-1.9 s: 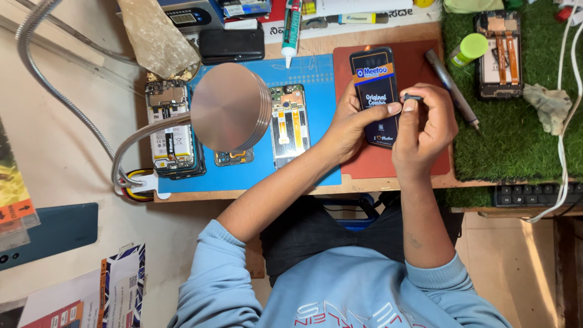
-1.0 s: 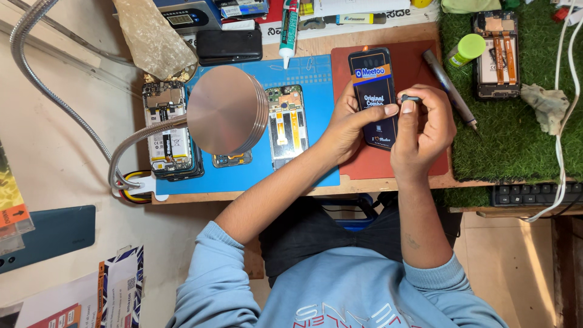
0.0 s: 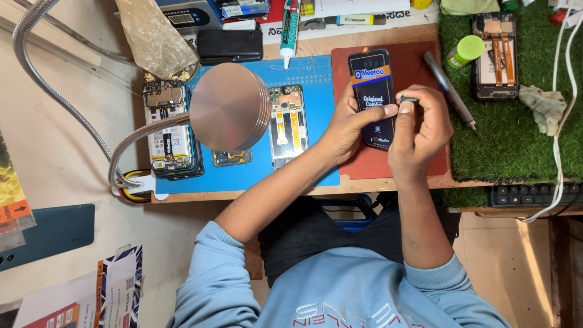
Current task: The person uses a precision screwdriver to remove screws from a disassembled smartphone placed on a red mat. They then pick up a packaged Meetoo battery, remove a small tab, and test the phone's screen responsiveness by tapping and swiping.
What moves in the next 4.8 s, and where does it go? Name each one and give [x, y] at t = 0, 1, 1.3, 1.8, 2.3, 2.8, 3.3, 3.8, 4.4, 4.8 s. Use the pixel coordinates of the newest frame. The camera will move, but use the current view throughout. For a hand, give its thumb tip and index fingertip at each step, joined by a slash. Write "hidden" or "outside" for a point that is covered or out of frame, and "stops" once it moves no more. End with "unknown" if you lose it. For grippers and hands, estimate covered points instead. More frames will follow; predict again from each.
small black cap: [409, 99] hidden hidden hidden hidden [414, 57] [415, 55] [415, 52] hidden hidden
left hand: [390, 110]/[381, 79] [379, 105]/[371, 73] [380, 104]/[372, 75] [386, 114]/[376, 76] [386, 115]/[377, 76] [386, 116]/[377, 77] [381, 116]/[376, 77] [366, 96]/[374, 77] stops
right hand: [407, 100]/[407, 94] [407, 61]/[406, 47] [405, 65]/[410, 61] [412, 71]/[408, 58] [411, 71]/[408, 59] [418, 60]/[419, 54] [418, 59]/[417, 57] [410, 60]/[414, 55] [412, 69]/[413, 70] [410, 69]/[411, 65]

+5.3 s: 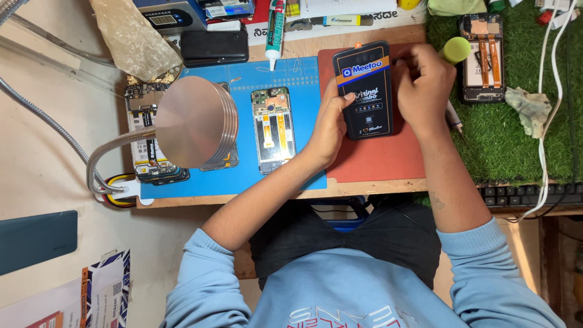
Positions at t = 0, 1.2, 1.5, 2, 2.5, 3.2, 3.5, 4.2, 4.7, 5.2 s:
smartphone with Meetoo screen film: [364, 91] [389, 94] [395, 98] [396, 102] [396, 103] [381, 100] [359, 91] [352, 67] [370, 75] [363, 81]
left hand: [350, 96]/[358, 77] [379, 123]/[381, 82] [382, 127]/[385, 84] [385, 133]/[389, 89] [385, 134]/[389, 89] [369, 106]/[373, 82] [348, 94]/[349, 69] [331, 62]/[339, 38] [348, 58]/[364, 54] [339, 69]/[358, 58]
right hand: [404, 58]/[403, 52] [402, 84]/[405, 53] [405, 86]/[410, 64] [411, 90]/[416, 74] [413, 92]/[416, 74] [402, 85]/[403, 55] [389, 83]/[395, 55] [418, 37]/[369, 31] [414, 46]/[373, 42] [414, 65]/[377, 60]

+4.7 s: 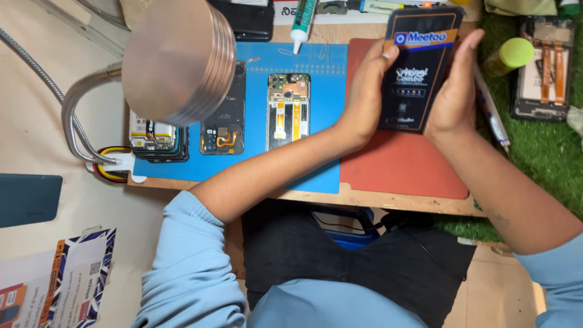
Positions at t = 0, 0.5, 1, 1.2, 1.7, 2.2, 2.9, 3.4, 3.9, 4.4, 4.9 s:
smartphone with Meetoo screen film: [415, 73] [407, 79] [416, 81] [420, 83] [419, 83] [429, 82] [430, 76] [431, 76] [431, 77] [433, 79] [430, 82]
left hand: [391, 48]/[412, 45] [378, 60]/[404, 50] [388, 68]/[411, 50] [390, 69]/[413, 53] [385, 77]/[411, 54] [405, 97]/[421, 58] [415, 94]/[423, 57] [413, 94]/[422, 60] [414, 94]/[422, 61] [414, 92]/[422, 63] [405, 85]/[411, 65]
right hand: [483, 41]/[426, 32] [484, 65]/[428, 55] [442, 80]/[433, 78] [438, 81]/[435, 77] [422, 90]/[430, 66] [415, 104]/[424, 57] [412, 107]/[421, 57] [412, 107]/[421, 62] [411, 108]/[422, 68] [409, 106]/[424, 71] [410, 100]/[429, 73]

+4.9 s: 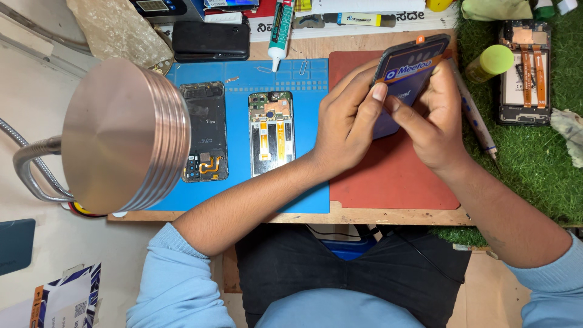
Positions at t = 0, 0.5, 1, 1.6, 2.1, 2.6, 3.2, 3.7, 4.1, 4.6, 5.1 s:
smartphone with Meetoo screen film: [407, 84] [408, 93] [415, 104] [410, 94] [416, 106] [412, 102] [407, 105] [419, 105] [416, 106] [422, 101] [415, 105]
left hand: [382, 88]/[388, 67] [384, 97]/[393, 77] [399, 116]/[405, 93] [377, 106]/[401, 70] [396, 114]/[412, 72] [400, 105]/[409, 66] [395, 101]/[412, 79] [389, 95]/[396, 75] [386, 90]/[390, 71] [426, 162]/[428, 127] [424, 161]/[431, 143]
right hand: [390, 102]/[407, 75] [392, 115]/[406, 83] [396, 127]/[400, 104] [408, 108]/[407, 92] [432, 99]/[420, 77] [430, 92]/[413, 81] [425, 91]/[404, 82] [425, 89]/[408, 76] [419, 87]/[409, 78] [424, 84]/[417, 75] [419, 88]/[414, 82]

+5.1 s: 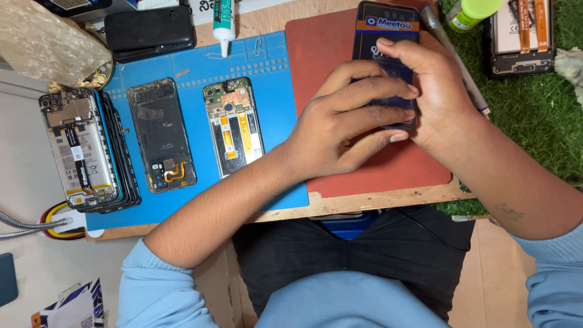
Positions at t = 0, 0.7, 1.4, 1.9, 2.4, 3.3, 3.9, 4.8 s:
left hand: [402, 135]/[406, 114] [401, 140]/[410, 121] [401, 142]/[410, 123] [403, 141]/[410, 119] [403, 140]/[408, 124] [402, 142]/[404, 126] [397, 137]/[400, 129] [397, 137]/[400, 129]

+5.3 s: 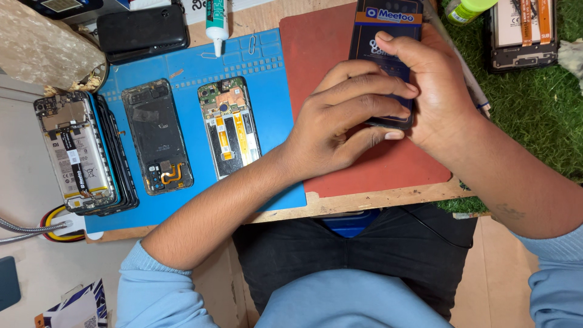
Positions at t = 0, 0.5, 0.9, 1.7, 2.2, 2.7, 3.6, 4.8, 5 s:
smartphone with Meetoo screen film: [383, 62] [390, 57] [391, 52] [379, 54] [365, 56] [362, 63] [363, 57] [368, 53] [350, 53]
left hand: [397, 136]/[399, 113] [396, 138]/[401, 104] [401, 144]/[397, 84] [320, 59]/[358, 18] [299, 45]/[364, 22] [325, 53]/[371, 34] [369, 73]/[371, 49] [320, 44]/[368, 19] [284, 34]/[360, 20]
right hand: [387, 40]/[383, 23] [394, 34]/[401, 26] [396, 32]/[406, 20] [375, 43]/outside [359, 87]/outside [385, 77]/outside [399, 46]/[392, 24] [405, 19]/[395, 0] [387, 41]/outside

